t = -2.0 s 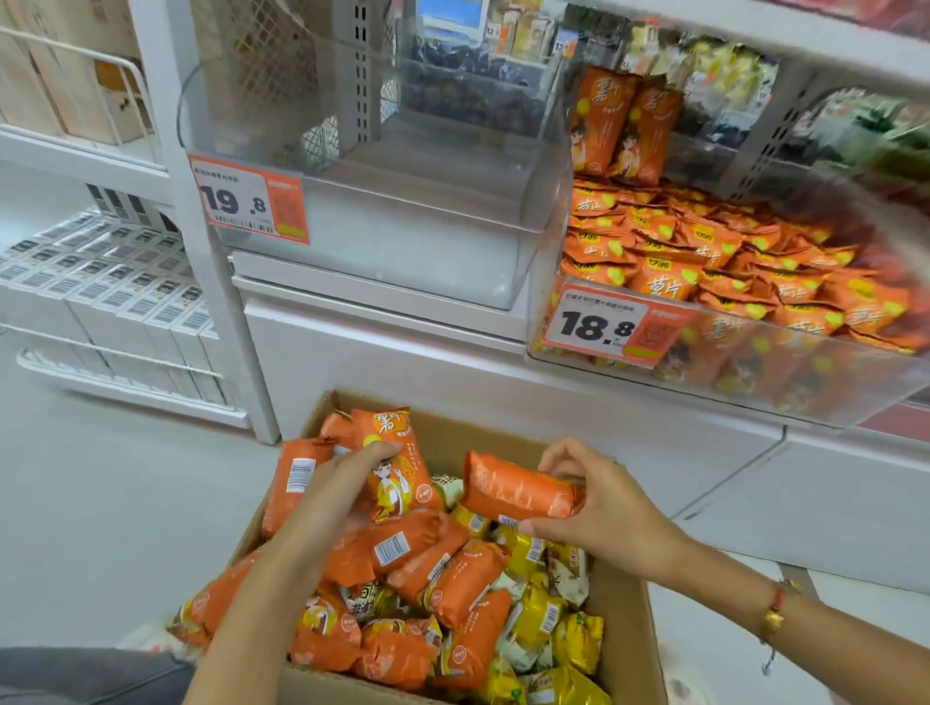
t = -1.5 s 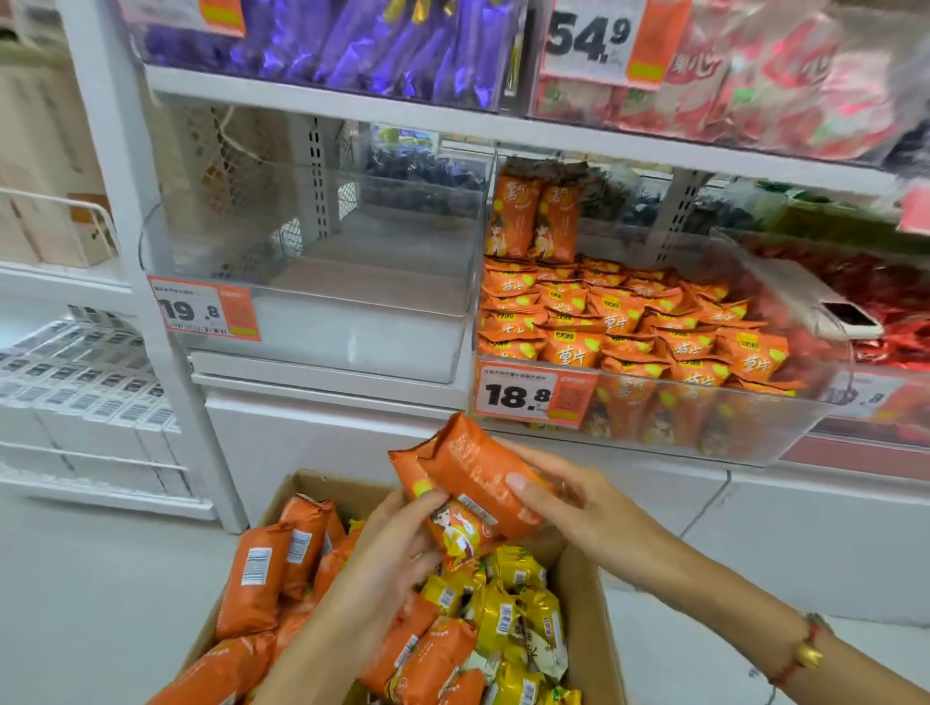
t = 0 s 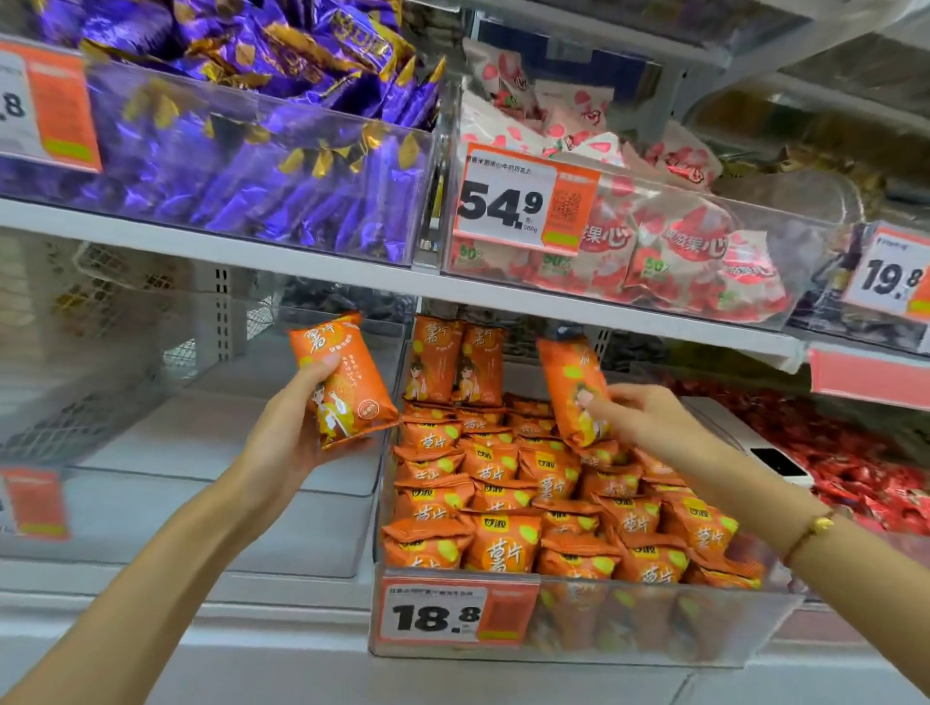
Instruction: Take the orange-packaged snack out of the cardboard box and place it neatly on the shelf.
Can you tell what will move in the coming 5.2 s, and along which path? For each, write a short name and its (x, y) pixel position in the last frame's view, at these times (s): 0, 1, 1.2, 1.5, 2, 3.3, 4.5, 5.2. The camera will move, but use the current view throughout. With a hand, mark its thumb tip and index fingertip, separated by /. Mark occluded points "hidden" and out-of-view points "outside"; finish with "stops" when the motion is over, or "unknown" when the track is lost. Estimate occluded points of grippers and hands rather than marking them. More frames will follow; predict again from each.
orange snack packet: (343, 379) (343, 377) (350, 374) (462, 364) (599, 384) (574, 376) stops
orange snack packet: (573, 390) (528, 365) stops
left hand: (339, 355)/(357, 359) (343, 353)/(360, 359) (355, 351)/(366, 352) (472, 373)/(462, 339) (419, 427)/(414, 377) (411, 427)/(418, 390) outside outside
right hand: (572, 396)/(574, 404) (515, 394)/(535, 391) (517, 395)/(546, 395) (495, 405)/(467, 375) (591, 425)/(604, 394) (580, 406)/(604, 367) outside outside

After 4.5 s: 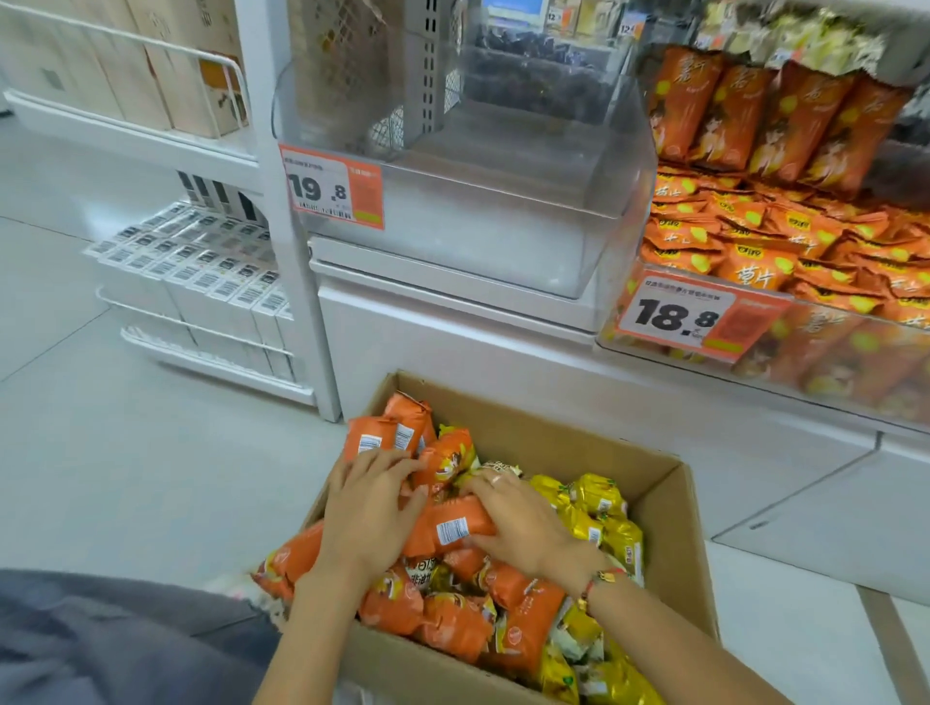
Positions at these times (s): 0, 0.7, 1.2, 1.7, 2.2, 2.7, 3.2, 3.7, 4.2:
orange snack packet: (446, 526) (457, 431) (457, 428) (515, 352) (723, 130) (710, 129) (717, 129) (719, 127) (706, 134)
orange snack packet: (503, 580) (503, 580) (515, 551) (736, 437) outside outside (916, 148) (921, 145) (922, 141)
left hand: (426, 474)/(428, 450) (477, 453)/(457, 439) (472, 427)/(466, 424) (551, 406)/(496, 337) (736, 162)/(683, 128) (733, 128)/(686, 100) (728, 128)/(704, 107) (727, 133)/(709, 99) (725, 132)/(684, 105)
right hand: (460, 533)/(459, 481) (536, 494)/(572, 534) (498, 555)/(534, 505) (734, 456)/(645, 408) outside (908, 146)/outside (885, 176)/(904, 175) (905, 169)/outside (822, 175)/(835, 126)

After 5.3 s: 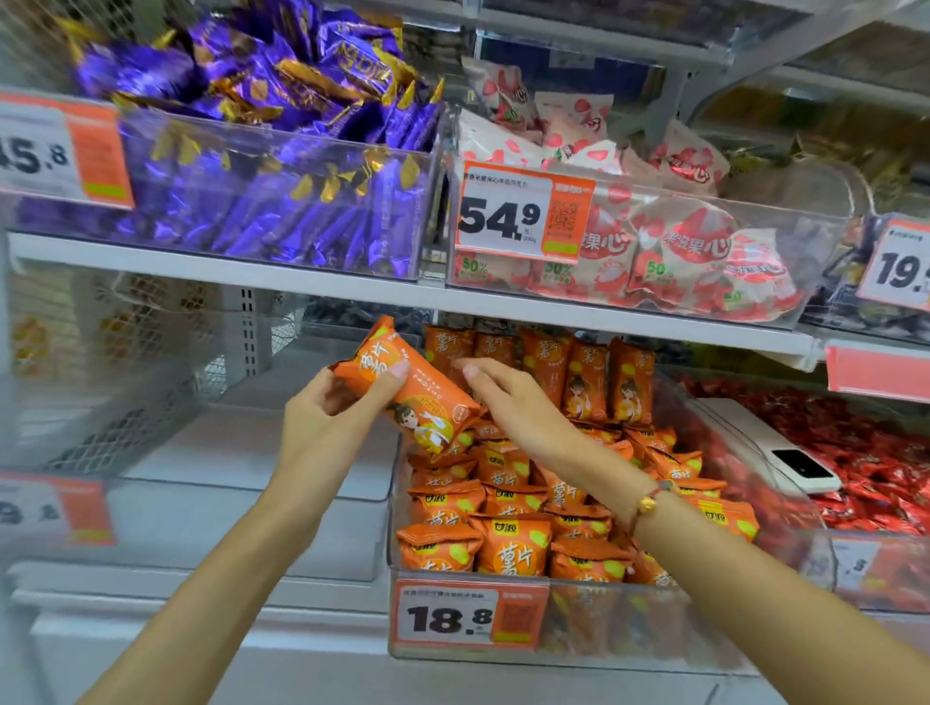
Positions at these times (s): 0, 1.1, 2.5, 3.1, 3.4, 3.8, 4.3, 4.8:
orange snack packet: (410, 388) (443, 378) stops
left hand: (404, 372)/(394, 374) (407, 422)/(413, 402) outside outside outside outside outside outside/(254, 704)
right hand: (460, 363)/(445, 357) (428, 386)/(460, 396) outside outside outside outside outside outside

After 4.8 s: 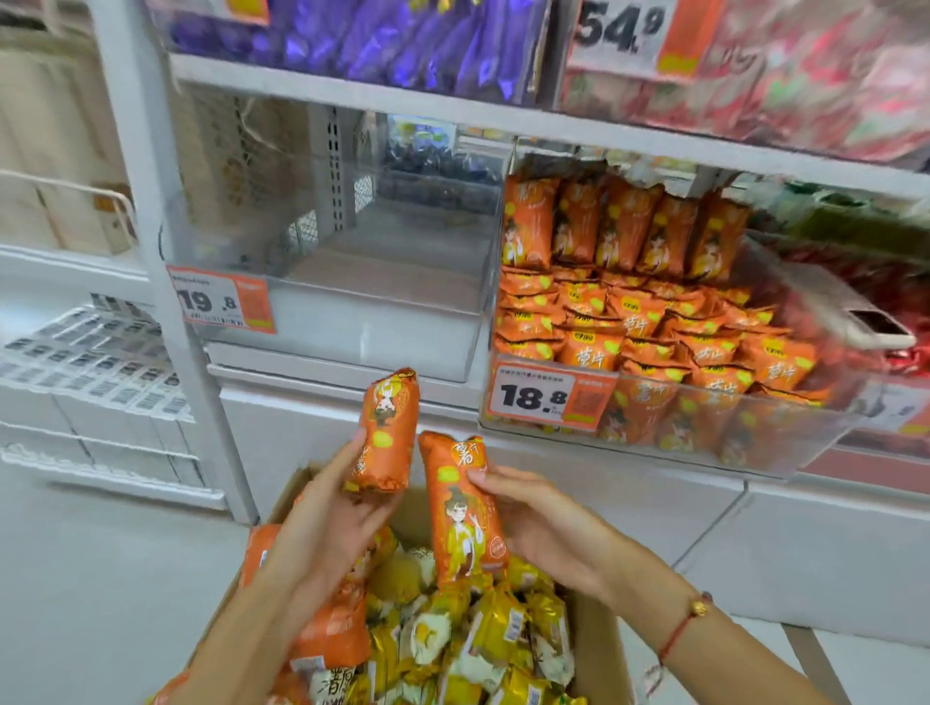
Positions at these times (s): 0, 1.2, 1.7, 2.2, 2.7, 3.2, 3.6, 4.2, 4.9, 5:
orange snack packet: (385, 432) (450, 277) (496, 241) (592, 262) (653, 225) (636, 235) stops
orange snack packet: (462, 506) (583, 230) (585, 223) stops
orange snack packet: (357, 552) (357, 552) (357, 552) (357, 552) (357, 552) (357, 552) (357, 552) (357, 552) (359, 581) (369, 566)
left hand: (382, 433)/(391, 436) (451, 268)/(452, 276) (498, 227)/(492, 229) (623, 251)/(590, 183) (544, 240)/(551, 187) (544, 238)/(528, 186) (519, 262)/(513, 228) (307, 496)/(312, 472) (305, 577)/(253, 530) (295, 581)/(245, 534)
right hand: (461, 485)/(439, 479) (574, 251)/(620, 226) (580, 251)/(615, 234) (595, 289)/(592, 229) (642, 223)/(680, 215) (633, 237)/(676, 200) (583, 256)/(590, 205) (453, 512)/(441, 508) (387, 574)/(350, 542) (377, 577)/(362, 532)

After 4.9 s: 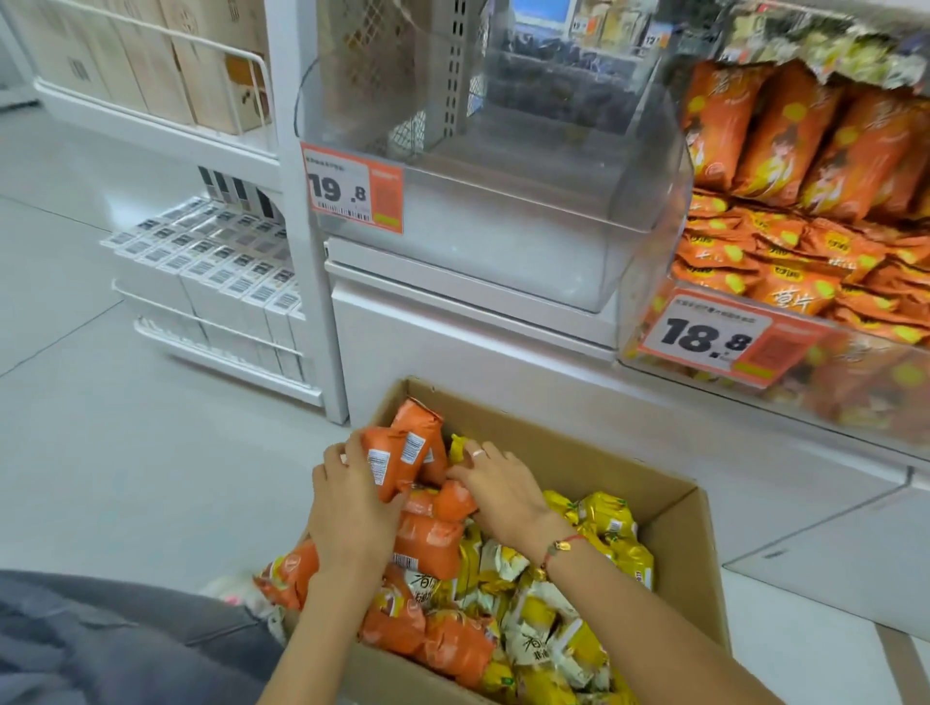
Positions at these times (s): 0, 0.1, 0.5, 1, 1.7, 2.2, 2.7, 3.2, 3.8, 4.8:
orange snack packet: (453, 499) (467, 487) (570, 435) (725, 405) outside outside outside outside stops
orange snack packet: (381, 461) (377, 461) (456, 417) (662, 369) outside outside outside outside outside outside
left hand: (407, 485)/(360, 432) (396, 487)/(352, 435) (454, 415)/(462, 400) (675, 388)/(645, 348) (893, 144)/(834, 111) (873, 187)/(819, 126) (899, 195)/(861, 127) (919, 171)/(904, 71) (727, 195)/(726, 126) (776, 194)/(842, 116)
right hand: (479, 497)/(444, 460) (472, 498)/(460, 454) (614, 450)/(568, 432) (717, 425)/(665, 391) outside outside outside outside outside (929, 198)/outside

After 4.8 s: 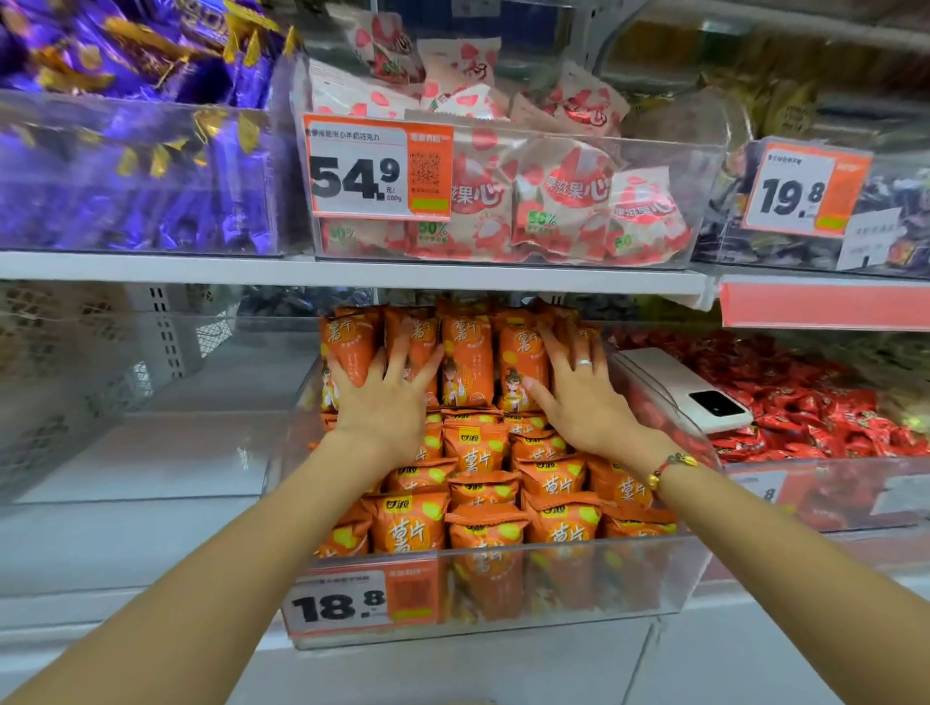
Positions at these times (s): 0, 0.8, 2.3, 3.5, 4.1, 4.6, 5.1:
orange snack packet: hidden hidden outside outside outside outside (170, 465)
orange snack packet: hidden hidden outside outside outside outside (243, 538)
left hand: (424, 396)/(440, 331) (397, 389)/(408, 328) outside outside outside outside (192, 465)/(232, 421)
right hand: (528, 373)/(545, 318) (478, 391)/(480, 322) outside outside outside outside (229, 557)/(261, 446)

